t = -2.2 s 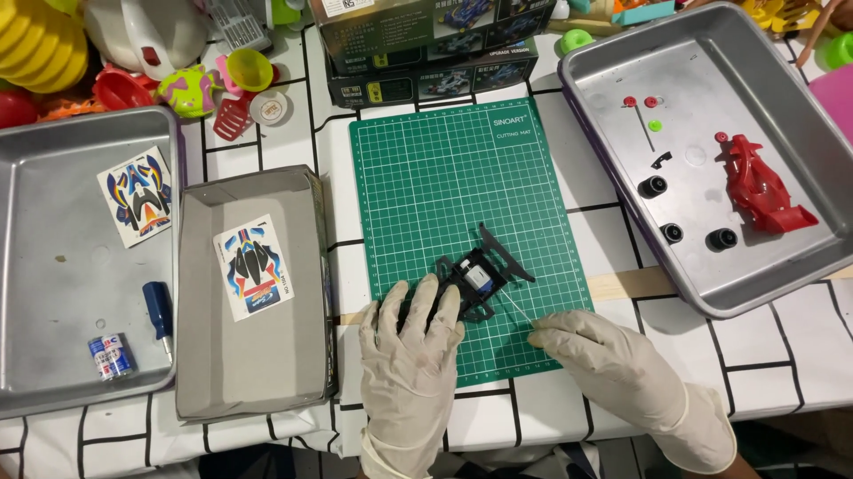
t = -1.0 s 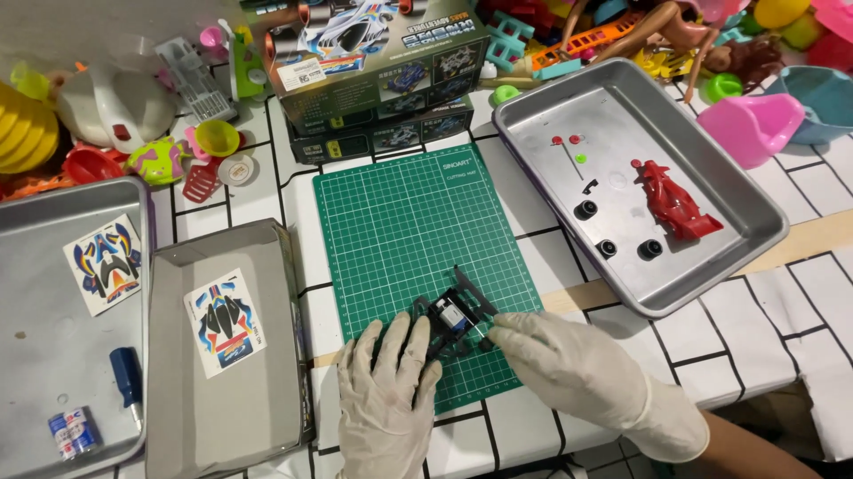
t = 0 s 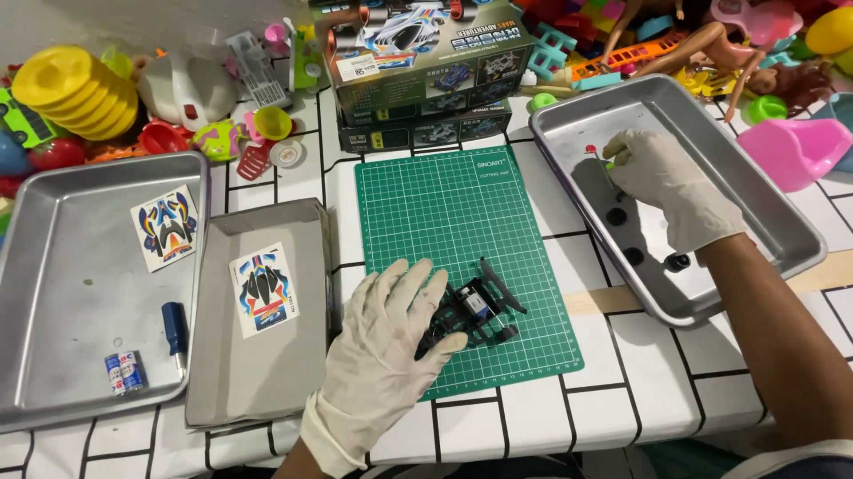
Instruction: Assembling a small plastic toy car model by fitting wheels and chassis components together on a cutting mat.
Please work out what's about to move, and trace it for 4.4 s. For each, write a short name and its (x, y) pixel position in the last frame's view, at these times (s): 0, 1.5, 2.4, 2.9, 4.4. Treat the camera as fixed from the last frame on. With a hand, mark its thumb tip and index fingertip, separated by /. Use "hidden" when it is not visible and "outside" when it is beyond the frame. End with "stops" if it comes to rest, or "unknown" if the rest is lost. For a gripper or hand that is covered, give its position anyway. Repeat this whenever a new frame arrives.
black toy car chassis: (461, 314) (472, 313) (474, 313) (467, 309) (466, 297)
small green gear: (610, 165) (479, 279) (481, 281) (480, 277) (486, 274)
thin metal axle: (493, 314) (488, 308) (490, 310) (492, 295) (491, 293)
black toy wheel: (508, 333) hidden hidden (517, 332) (497, 319)
black toy wheel: (634, 255) (634, 255) (634, 255) (634, 255) (662, 251)
left hand: (465, 339)/(442, 273) (472, 285)/(473, 295) (473, 285)/(474, 298) (498, 327)/(474, 263) (504, 328)/(462, 259)
right hand: (632, 164)/(607, 160) (533, 344)/(510, 321) (524, 339)/(508, 321) (514, 350)/(528, 325) (632, 248)/(636, 250)

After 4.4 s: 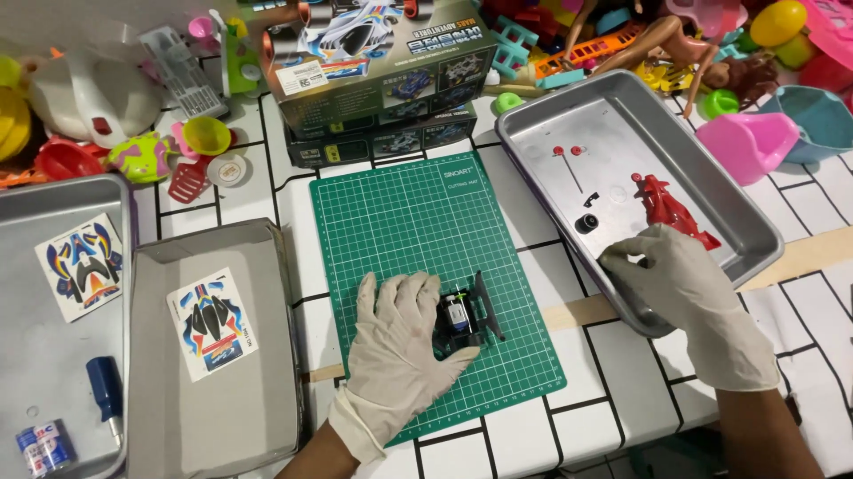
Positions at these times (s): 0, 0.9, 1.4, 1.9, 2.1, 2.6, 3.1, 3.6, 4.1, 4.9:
black toy car chassis: (440, 321) (453, 336) (452, 337) (448, 334) (447, 332) (454, 333) (458, 335) (454, 327) (428, 325) (441, 318)
small green gear: (460, 295) (479, 316) (476, 315) (473, 309) (474, 308) (476, 306) (470, 306) (464, 305) (460, 305) (472, 302)
black toy wheel: (473, 342) (475, 362) (474, 361) (475, 357) (472, 356) (483, 355) (488, 355) (478, 353) (470, 351) (481, 348)
black toy wheel: (634, 258) (482, 294) (478, 295) (475, 294) hidden hidden hidden hidden (459, 292) (471, 293)
black toy wheel: (648, 263) (648, 263) (648, 263) (648, 263) (648, 263) (648, 263) (648, 263) (648, 263) (650, 262) (582, 162)
left hand: (482, 352)/(433, 279) (473, 369)/(468, 301) (475, 365)/(466, 301) (480, 367)/(464, 291) (470, 369)/(464, 285) (471, 353)/(464, 284) (476, 352)/(472, 290) (501, 382)/(471, 289) (473, 365)/(389, 274) (476, 355)/(403, 277)
right hand: (606, 258)/(608, 257) (495, 299)/(488, 290) (489, 298)/(477, 288) (492, 319)/(477, 283) (473, 377)/(465, 275) (459, 355)/(470, 276) (467, 348)/(472, 285) (486, 388)/(485, 264) (643, 276)/(636, 254) (577, 175)/(580, 156)

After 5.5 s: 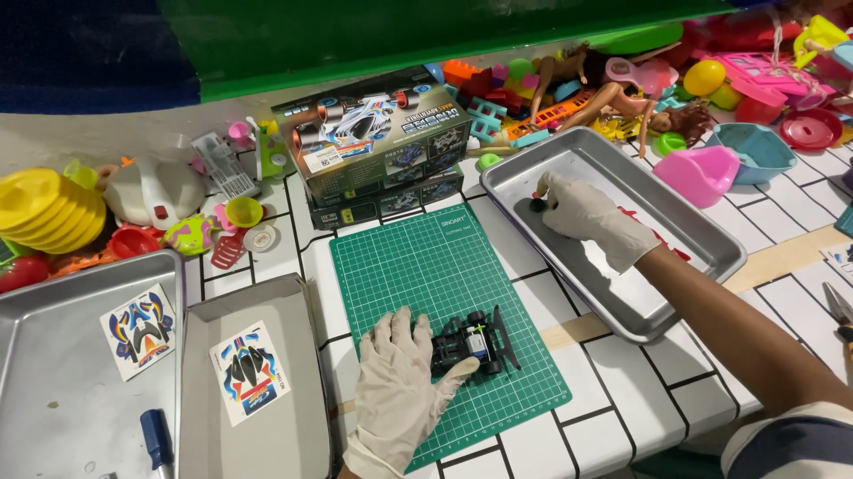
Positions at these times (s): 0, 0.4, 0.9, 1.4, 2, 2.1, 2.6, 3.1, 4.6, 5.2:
black toy car chassis: (453, 346) (454, 345) (455, 345) (454, 346) (461, 348) (453, 350) (453, 350) (453, 350) (456, 342) (460, 376)
small green gear: (478, 326) (477, 327) (480, 327) (479, 328) (473, 324) hidden hidden hidden (479, 319) (485, 397)
thin metal axle: hidden hidden hidden hidden hidden hidden (443, 335) (448, 339) (462, 297) (487, 293)
black toy wheel: (490, 367) (490, 367) (492, 366) (491, 367) (489, 362) hidden hidden hidden (492, 357) (448, 421)
black toy wheel: (476, 318) (476, 318) (476, 317) (477, 317) hidden hidden hidden hidden (478, 311) (498, 397)
black toy wheel: (538, 204) (538, 204) (552, 203) (530, 237) (490, 298) (469, 329) (463, 313) (462, 315) (483, 268) (507, 266)
left hand: (473, 363)/(419, 317) (474, 362)/(423, 318) (472, 360)/(425, 320) (470, 359)/(425, 323) (465, 345)/(443, 315) (452, 339)/(448, 339) (438, 335)/(440, 355) (431, 354)/(447, 359) (467, 342)/(401, 285) (468, 359)/(417, 314)
right hand: (556, 214)/(543, 197) (534, 207)/(546, 195) (546, 213)/(542, 210) (521, 206)/(546, 200) (476, 320)/(478, 306) (455, 346)/(456, 340) (468, 326)/(467, 277) (468, 327)/(462, 310) (489, 287)/(486, 264) (509, 279)/(501, 253)

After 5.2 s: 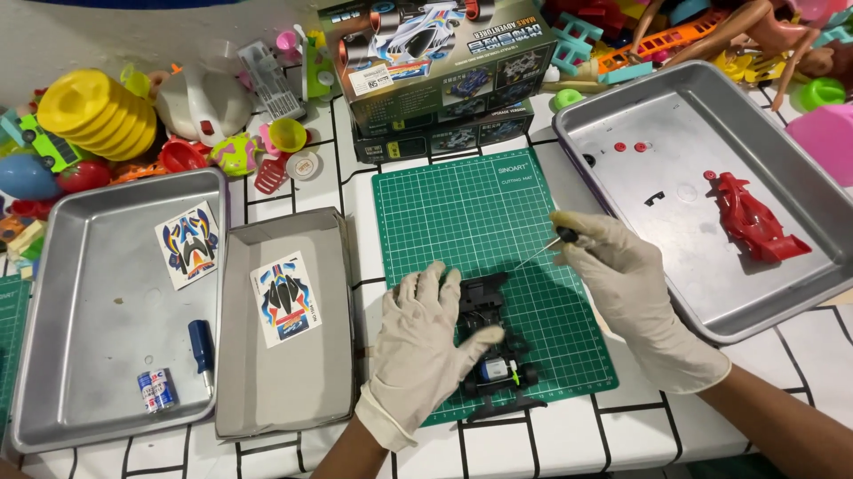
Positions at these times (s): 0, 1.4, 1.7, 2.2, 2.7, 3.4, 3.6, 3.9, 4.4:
black toy car chassis: (490, 343) (481, 331) (482, 330) (503, 337) (519, 349) (525, 357) (525, 353) (514, 320) (514, 343)
small green gear: (514, 371) (509, 362) (509, 364) (528, 364) (544, 379) (544, 389) (544, 382) (544, 346) (531, 349)
thin metal axle: (536, 254) (523, 285) (527, 291) (530, 292) (543, 296) hidden hidden hidden hidden
black toy wheel: (471, 389) hidden hidden (484, 385) (500, 406) (499, 416) (498, 404) hidden hidden
black toy wheel: (529, 374) (525, 364) (524, 367) (541, 362) (556, 376) (555, 385) (557, 381) (556, 342) (545, 349)
black toy wheel: (566, 233) (561, 282) (565, 292) (553, 287) (560, 293) (555, 305) (554, 304) (532, 272) hidden
left hand: (502, 330)/(453, 271) (488, 314)/(434, 239) (482, 303)/(404, 226) (515, 318)/(507, 295) (529, 318)/(521, 306) (542, 329)/(527, 340) (541, 324)/(533, 312) (519, 301)/(488, 278) (530, 309)/(509, 258)
right hand: (566, 248)/(562, 217) (560, 300)/(553, 271) (559, 312)/(559, 278) (550, 304)/(547, 278) (559, 310)/(555, 282) (562, 319)/(555, 294) (557, 320)/(554, 291) (539, 297)/(537, 268) (597, 258)/(571, 228)

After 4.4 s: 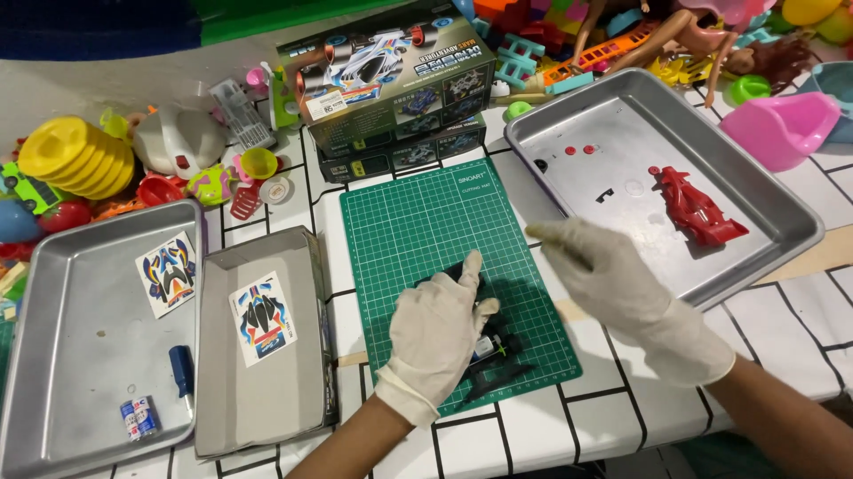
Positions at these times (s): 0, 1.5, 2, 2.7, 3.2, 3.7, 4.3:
black toy car chassis: (485, 341) (469, 319) (476, 320) (475, 320) (473, 322) (475, 322) (457, 315)
small green gear: (500, 345) hidden hidden hidden hidden hidden (421, 332)
black toy wheel: (513, 343) hidden hidden hidden hidden hidden (418, 345)
black toy wheel: (540, 165) (491, 278) (513, 250) (488, 284) (488, 284) (488, 288) hidden
left hand: (496, 307)/(473, 260) (488, 348)/(473, 288) (496, 355)/(480, 290) (496, 346)/(478, 290) (496, 347)/(475, 293) (497, 346)/(477, 296) (455, 377)/(409, 275)
right hand: (549, 252)/(524, 226) (494, 286)/(482, 279) (516, 261)/(508, 245) (498, 288)/(488, 282) (499, 290)/(487, 279) (495, 298)/(484, 287) (481, 361)/(465, 266)

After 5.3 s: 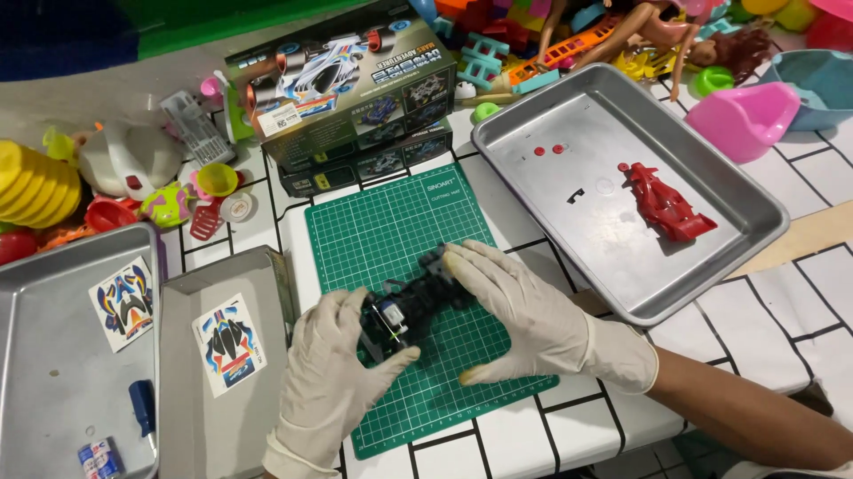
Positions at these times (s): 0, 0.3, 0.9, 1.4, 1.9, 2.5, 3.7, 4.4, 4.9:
black toy car chassis: (416, 302) (446, 307) (437, 308) (437, 338) (422, 338) (446, 319) (418, 377) stops
red toy car body shell: (666, 205) (666, 205) (669, 174) (453, 307) (446, 317) (458, 339) (436, 410) stops
small green gear: (396, 335) (421, 320) (466, 291) hidden hidden hidden hidden hidden hidden
left hand: (420, 353)/(360, 289) (462, 392)/(421, 307) (451, 365)/(401, 296) (445, 375)/(390, 297) (438, 370)/(412, 307) (463, 405)/(396, 283) (445, 405)/(417, 361) (440, 408)/(416, 361) (434, 417)/(420, 361)
right hand: (463, 388)/(452, 258) (515, 249)/(525, 196) (672, 211)/(671, 177) (490, 319)/(451, 289) (485, 332)/(442, 290) (470, 349)/(462, 292) (457, 386)/(443, 383) (464, 398)/(444, 384) (464, 399)/(443, 392)

